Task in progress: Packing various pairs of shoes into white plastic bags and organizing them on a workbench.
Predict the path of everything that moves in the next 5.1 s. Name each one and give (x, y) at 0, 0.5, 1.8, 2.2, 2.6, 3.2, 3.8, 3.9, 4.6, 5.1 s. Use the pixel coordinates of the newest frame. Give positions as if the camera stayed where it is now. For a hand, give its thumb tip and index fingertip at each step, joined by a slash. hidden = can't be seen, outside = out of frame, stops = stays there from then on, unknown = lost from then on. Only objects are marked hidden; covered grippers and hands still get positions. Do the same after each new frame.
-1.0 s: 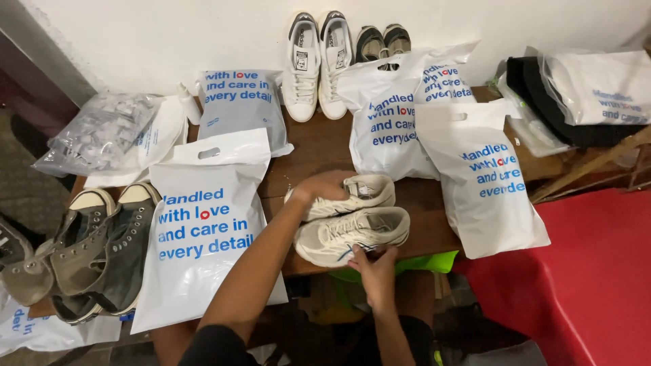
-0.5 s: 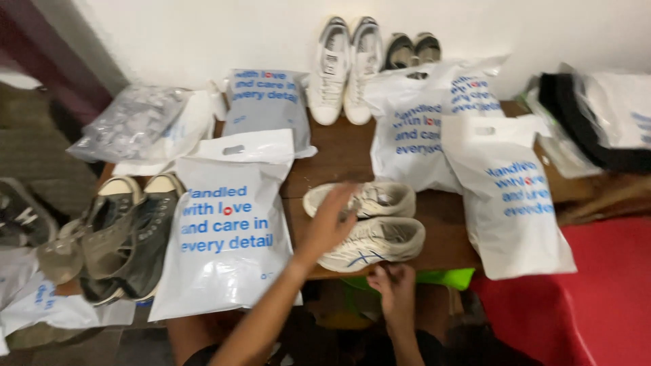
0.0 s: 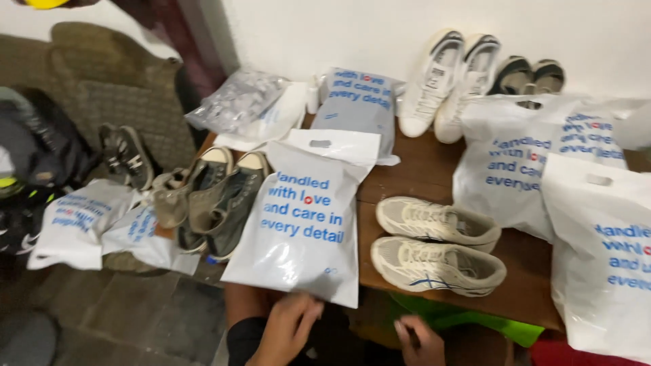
empty white plastic bag with blue lettering: (277, 117) (277, 117) (280, 119) (284, 116) (284, 117) (281, 116) (283, 116) (283, 113) (268, 111) (272, 81)
left hand: (318, 304)/(313, 320) (333, 182)/(316, 164) (283, 148)/(285, 149) (281, 140)/(276, 144) (285, 146)/(281, 147) (279, 149)/(277, 150) (271, 135)/(269, 139) (270, 135)/(269, 140) (258, 135)/(237, 103) (262, 135)/(240, 112)
right hand: (399, 323)/(399, 326) (330, 291)/(326, 286) (307, 147)/(306, 147) (305, 143)/(307, 140) (298, 135)/(300, 137) (291, 139)/(293, 132) (283, 126)/(290, 128) (285, 124)/(293, 124) (274, 101)/(284, 98) (253, 44)/(271, 58)

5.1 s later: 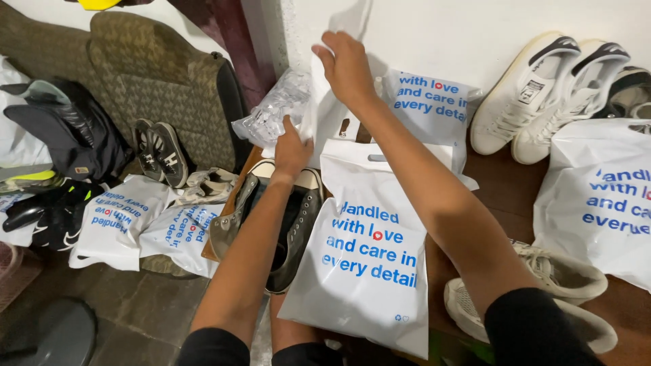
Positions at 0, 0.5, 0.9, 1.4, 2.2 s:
empty white plastic bag with blue lettering: (331, 86) (382, 44) (424, 207) (394, 242) (383, 248)
left hand: (308, 141)/(285, 115) (317, 154)/(297, 118) (341, 178)/(331, 172) (343, 172)/(330, 136) (465, 266)/(461, 256)
right hand: (314, 44)/(332, 60) outside (582, 223)/(588, 250) (515, 311)/(515, 310) (457, 296)/(440, 274)

